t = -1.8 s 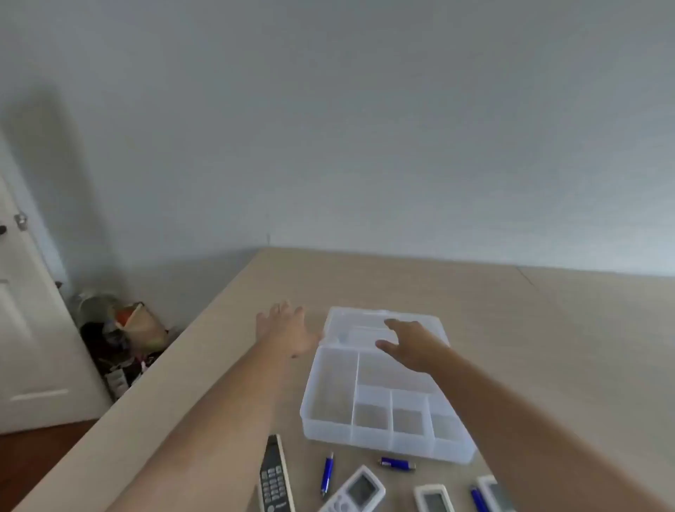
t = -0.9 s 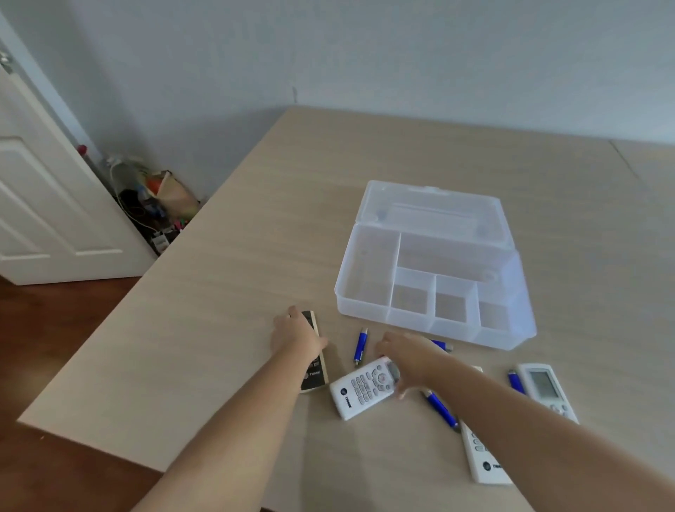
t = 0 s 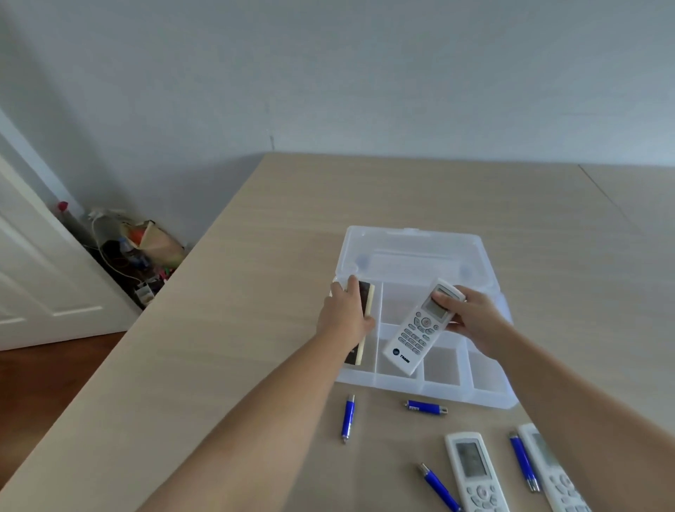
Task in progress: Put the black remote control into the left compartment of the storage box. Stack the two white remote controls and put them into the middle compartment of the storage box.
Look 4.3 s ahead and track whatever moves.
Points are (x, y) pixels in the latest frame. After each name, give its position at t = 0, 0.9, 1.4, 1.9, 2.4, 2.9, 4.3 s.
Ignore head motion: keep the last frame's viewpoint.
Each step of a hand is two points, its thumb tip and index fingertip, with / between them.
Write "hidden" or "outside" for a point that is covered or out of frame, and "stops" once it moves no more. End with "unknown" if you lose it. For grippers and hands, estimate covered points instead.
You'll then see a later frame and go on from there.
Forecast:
black remote control: (360, 322) (349, 350) (344, 320) (343, 321) (344, 329) (345, 338) (345, 338)
white remote control: (424, 327) (439, 299) (435, 304) (421, 309) stops
white remote control: (478, 483) (478, 483) (478, 483) (478, 483) (478, 483) (490, 510) (393, 349)
white remote control: (556, 475) (556, 475) (556, 475) (556, 475) (556, 475) (556, 475) (500, 320)
left hand: (369, 317)/(352, 279) (364, 344)/(351, 315) (373, 315)/(372, 316) (372, 314)/(371, 315) (386, 294)/(378, 291) (498, 455)/(520, 433) (435, 356)/(418, 338)
right hand: (433, 297)/(432, 300) (459, 287)/(457, 290) (454, 302)/(455, 303) (438, 328)/(454, 321) (453, 304)/(459, 308) (575, 404)/(575, 403) (513, 293)/(515, 299)

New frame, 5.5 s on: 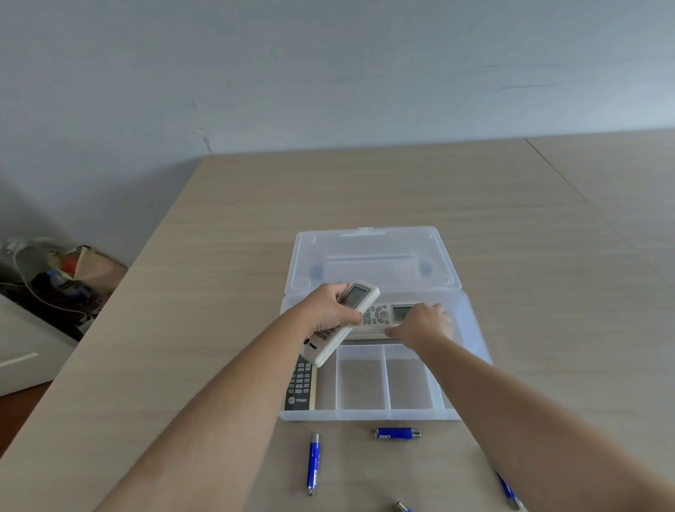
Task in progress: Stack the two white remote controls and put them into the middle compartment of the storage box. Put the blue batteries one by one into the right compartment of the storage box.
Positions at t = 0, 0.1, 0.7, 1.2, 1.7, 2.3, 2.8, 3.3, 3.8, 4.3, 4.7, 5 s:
white remote control: (341, 323) (346, 321) (383, 312) stops
white remote control: (382, 317) (382, 317) (385, 331) stops
blue battery: (313, 463) (313, 463) (313, 463) (313, 463) (313, 463) (314, 458) (373, 399) (429, 364) (420, 364) (459, 364) hidden hidden
blue battery: (397, 433) (397, 433) (397, 433) (397, 433) (397, 433) (399, 438) (445, 401) (479, 379) (480, 387) (482, 395) stops
left hand: (360, 321)/(362, 302) (364, 322)/(365, 304) (388, 320)/(405, 284) (386, 319)/(390, 300) (376, 401)/(358, 410) (318, 462)/(306, 458) (372, 409)/(364, 426) (429, 367)/(429, 350) (422, 361)/(420, 348) (464, 366)/(460, 345) (456, 380)/(452, 366) (462, 381)/(455, 372)
right hand: (385, 329)/(416, 316) (392, 328)/(419, 316) (475, 317)/(471, 309) (474, 318)/(471, 310) (420, 366)/(419, 366) (426, 444)/(419, 451) (460, 413)/(452, 407) (484, 364)/(471, 359) (478, 368)/(471, 376) (496, 352)/(477, 344) (508, 391)/(497, 383) (509, 393)/(499, 388)

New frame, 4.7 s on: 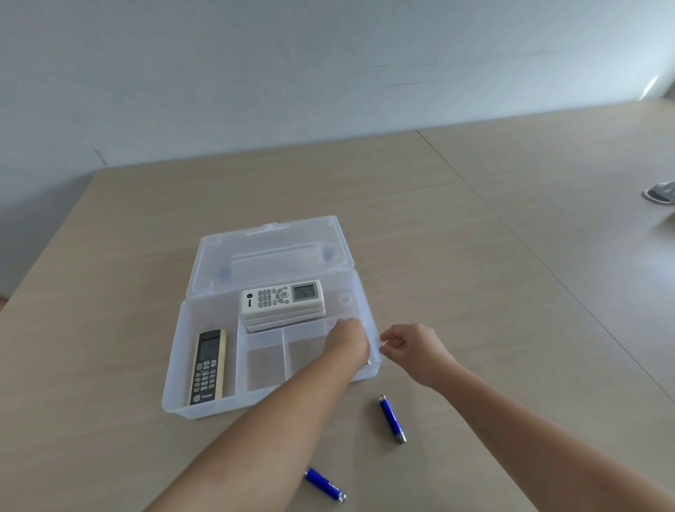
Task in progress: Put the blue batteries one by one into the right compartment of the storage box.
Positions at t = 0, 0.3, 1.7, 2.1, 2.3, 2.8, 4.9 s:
blue battery: (325, 485) (325, 485) (331, 383) (308, 356) (306, 347) (308, 343) (339, 355)
blue battery: (392, 418) (392, 418) (379, 381) (359, 334) (351, 345) (354, 359) (350, 352)
left hand: (350, 346)/(349, 336) (355, 346)/(352, 340) (322, 407)/(321, 404) (303, 349)/(305, 345) (303, 334)/(305, 330) (304, 328)/(298, 324) (326, 307)/(329, 306)
right hand: (386, 345)/(380, 341) (387, 347)/(381, 344) (379, 381)/(380, 385) (364, 329)/(358, 327) (349, 334)/(351, 328) (359, 336)/(355, 343) (382, 306)/(377, 297)

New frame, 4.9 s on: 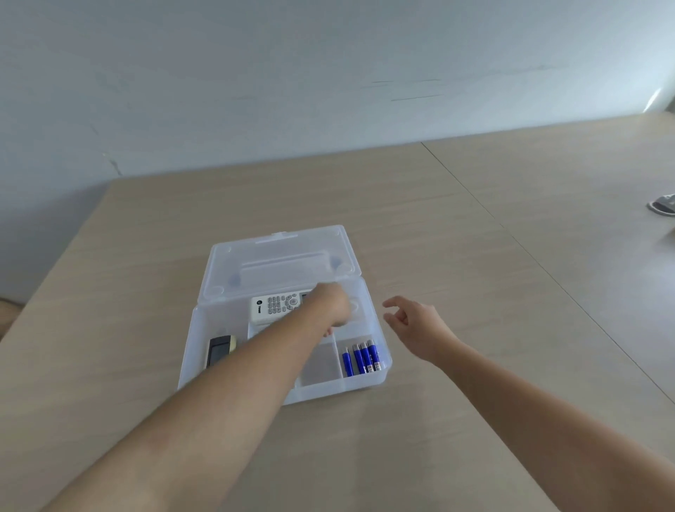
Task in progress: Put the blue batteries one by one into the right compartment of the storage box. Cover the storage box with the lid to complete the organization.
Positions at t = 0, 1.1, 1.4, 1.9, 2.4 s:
translucent storage box lid: (278, 265) (277, 250) (270, 234) (269, 288) (281, 343)
left hand: (333, 313)/(336, 313) (216, 282)/(183, 280) (201, 229)/(179, 220) (211, 300)/(225, 285) (251, 413)/(250, 377)
right hand: (389, 313)/(383, 304) (357, 264)/(361, 255) (348, 223)/(351, 226) (328, 279)/(316, 272) (342, 393)/(327, 369)

